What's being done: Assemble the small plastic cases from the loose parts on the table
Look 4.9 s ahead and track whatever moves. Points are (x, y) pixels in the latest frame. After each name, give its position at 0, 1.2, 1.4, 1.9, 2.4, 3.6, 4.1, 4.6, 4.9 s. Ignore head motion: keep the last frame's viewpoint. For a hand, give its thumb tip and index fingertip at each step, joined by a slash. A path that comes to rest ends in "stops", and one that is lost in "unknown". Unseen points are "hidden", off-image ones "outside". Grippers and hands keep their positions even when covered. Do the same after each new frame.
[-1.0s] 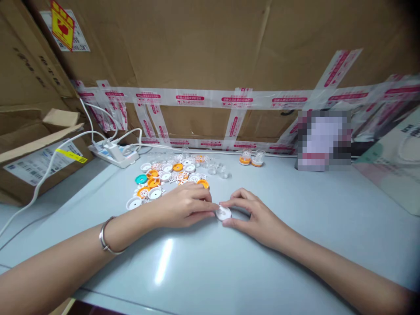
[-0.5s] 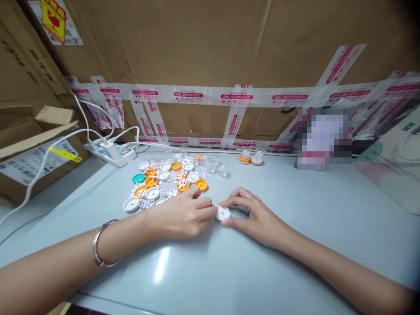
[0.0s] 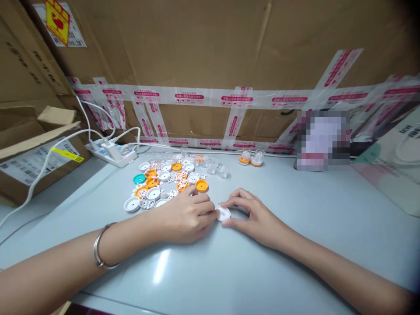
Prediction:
left hand: (212, 222)/(220, 216) (199, 186)/(205, 185) (193, 170)/(197, 172) (196, 175)/(199, 177) (194, 178)/(196, 177) (234, 206)/(236, 203) (221, 223)/(225, 210) (222, 223)/(223, 211) (222, 222)/(222, 212)
right hand: (222, 221)/(219, 209) (224, 220)/(220, 210) (224, 220)/(220, 210) (225, 222)/(221, 211) (224, 221)/(221, 210) (237, 202)/(237, 196) (225, 211)/(226, 208) (223, 211)/(225, 206) (237, 208)/(228, 207)

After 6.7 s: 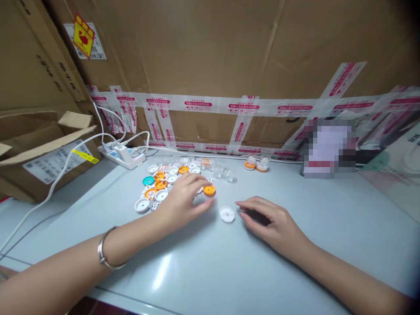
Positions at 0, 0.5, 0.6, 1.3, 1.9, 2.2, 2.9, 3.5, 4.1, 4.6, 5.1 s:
orange round case shell: (209, 190) (208, 189) (209, 186) (223, 197) (228, 210) stops
left hand: (213, 201)/(215, 189) (213, 195)/(211, 187) (212, 192)/(213, 185) (222, 198)/(228, 190) (227, 217)/(234, 204) (229, 219)/(237, 211) (229, 219)/(240, 210) (228, 222)/(242, 211) (229, 228)/(235, 207) (228, 218)/(235, 205) (229, 218)/(238, 211)
right hand: (243, 215)/(234, 208) (242, 214)/(234, 207) (242, 214)/(233, 207) (240, 215)/(234, 204) (229, 222)/(229, 210) (229, 222)/(227, 210) (231, 223)/(227, 212) (233, 223)/(227, 213) (237, 227)/(230, 209) (238, 225)/(230, 207) (234, 210)/(231, 210)

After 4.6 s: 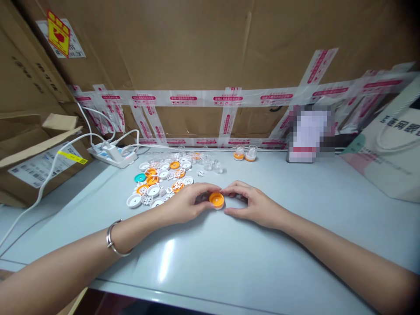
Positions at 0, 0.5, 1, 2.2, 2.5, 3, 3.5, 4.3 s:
white round case base: (217, 207) hidden hidden (223, 196) (221, 197) (221, 200) stops
right hand: (226, 211)/(219, 195) (221, 197)/(220, 198) (220, 196)/(219, 201) (227, 194)/(218, 196) (225, 197)/(218, 196) (226, 196)/(218, 199) (225, 196)/(219, 198) (225, 199)/(217, 198)

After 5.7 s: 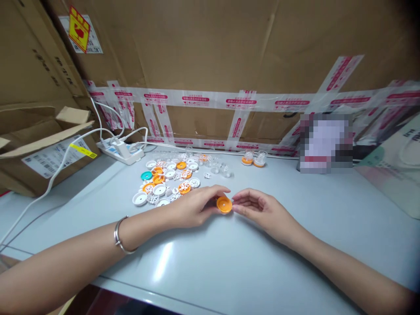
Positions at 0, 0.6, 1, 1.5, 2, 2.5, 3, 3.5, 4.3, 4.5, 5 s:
white perforated plate: (184, 186) (184, 186) (184, 186) (184, 186) (184, 186) (185, 185) (189, 182) (230, 189) (235, 190) (235, 192) (231, 201)
small white plastic insert: (207, 176) (207, 176) (207, 176) (207, 176) (207, 176) (207, 176) (207, 176) (208, 175) (210, 174) (217, 183) (226, 199)
left hand: (222, 212)/(232, 194) (224, 215)/(227, 197) (223, 208)/(227, 197) (174, 166)/(176, 170) (168, 188)/(172, 188) (186, 185)/(188, 186) (188, 184)/(191, 180) (232, 193)/(227, 193) (210, 174)/(214, 173) (217, 181)/(222, 179) (230, 204)/(239, 197)
right hand: (232, 208)/(232, 202) (228, 212)/(223, 200) (228, 211)/(225, 200) (242, 190)/(241, 197) (244, 189)/(243, 205) (242, 191)/(242, 207) (242, 191)/(242, 206) (233, 204)/(227, 193) (240, 194)/(234, 201) (241, 195)/(235, 203) (233, 203)/(229, 210)

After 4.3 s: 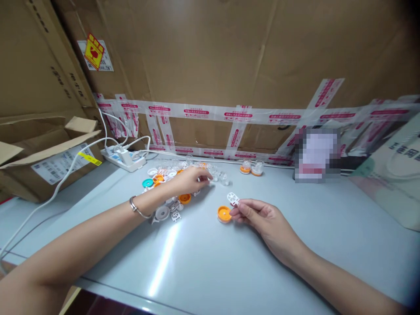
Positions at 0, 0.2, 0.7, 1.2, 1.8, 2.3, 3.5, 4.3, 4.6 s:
white perforated plate: (233, 199) (233, 201) (229, 209) (229, 208) (229, 212) (230, 211) (236, 208) stops
small white plastic insert: (209, 182) (216, 191) (224, 207) (228, 208) hidden hidden hidden hidden hidden
left hand: (209, 182)/(213, 182) (216, 190)/(221, 188) (228, 211)/(236, 205) (227, 212)/(235, 209) (227, 216)/(238, 206) (229, 215)/(230, 208) (197, 187)/(199, 188) (173, 217)/(178, 218) (175, 216)/(179, 216)
right hand: (238, 203)/(232, 209) (238, 203)/(232, 211) (231, 211)/(227, 217) (233, 208)/(226, 215) (231, 215)/(227, 220) (231, 214)/(230, 221) (240, 214)/(234, 210) (240, 204)/(238, 206) (241, 205)/(241, 208)

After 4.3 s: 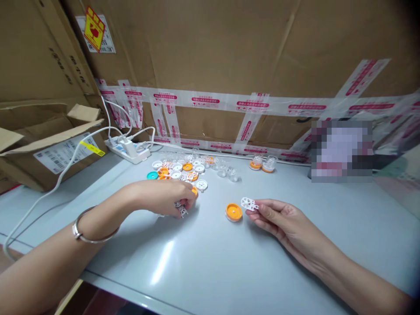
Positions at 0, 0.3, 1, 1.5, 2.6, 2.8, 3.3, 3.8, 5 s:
white perforated plate: (249, 204) (249, 205) (240, 214) (236, 217) (244, 207) (244, 208) (244, 207) (244, 208) (241, 210)
small white gear piece: (183, 211) (183, 210) (231, 218) (224, 206) hidden hidden (192, 203) (192, 203) hidden
left hand: (179, 213)/(184, 215) (181, 212)/(185, 212) (229, 218)/(233, 219) (221, 206)/(223, 202) (192, 190)/(197, 191) (193, 189)/(197, 189) (163, 203)/(163, 203) (169, 199)/(162, 202) (239, 205)/(235, 205)
right hand: (254, 203)/(251, 205) (255, 204)/(254, 207) (243, 213)/(244, 216) (241, 220)/(242, 220) (248, 209)/(247, 210) (249, 209)/(247, 209) (248, 208)/(247, 210) (248, 208)/(247, 209) (245, 209)/(243, 213)

